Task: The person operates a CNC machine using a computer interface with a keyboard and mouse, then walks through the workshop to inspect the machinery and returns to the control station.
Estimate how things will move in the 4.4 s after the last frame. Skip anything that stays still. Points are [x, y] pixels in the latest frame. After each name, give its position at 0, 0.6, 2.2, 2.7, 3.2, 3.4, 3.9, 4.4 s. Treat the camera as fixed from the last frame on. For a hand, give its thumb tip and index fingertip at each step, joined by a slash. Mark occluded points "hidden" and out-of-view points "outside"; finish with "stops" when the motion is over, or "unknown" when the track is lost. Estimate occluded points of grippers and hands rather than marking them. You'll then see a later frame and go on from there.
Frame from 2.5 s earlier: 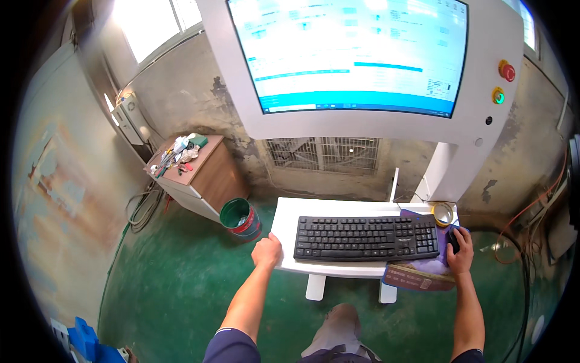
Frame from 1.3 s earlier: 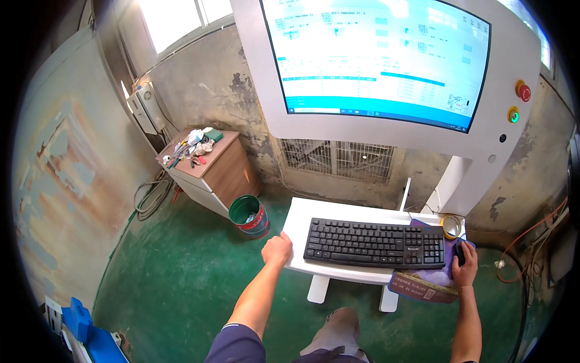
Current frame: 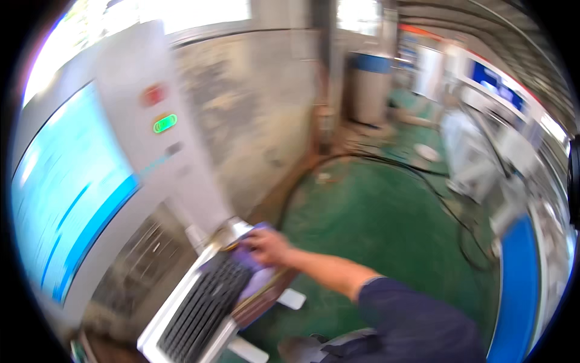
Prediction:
black computer mouse: [248, 241] [261, 222] [304, 217] [304, 216] [304, 216] [304, 216] hidden hidden
left hand: [178, 307]/[183, 314] [151, 332]/[150, 332] [162, 323]/[171, 332] stops
right hand: [290, 238]/[284, 227] [270, 229]/[261, 219] [304, 219]/[298, 209] [304, 219]/[298, 207] unknown

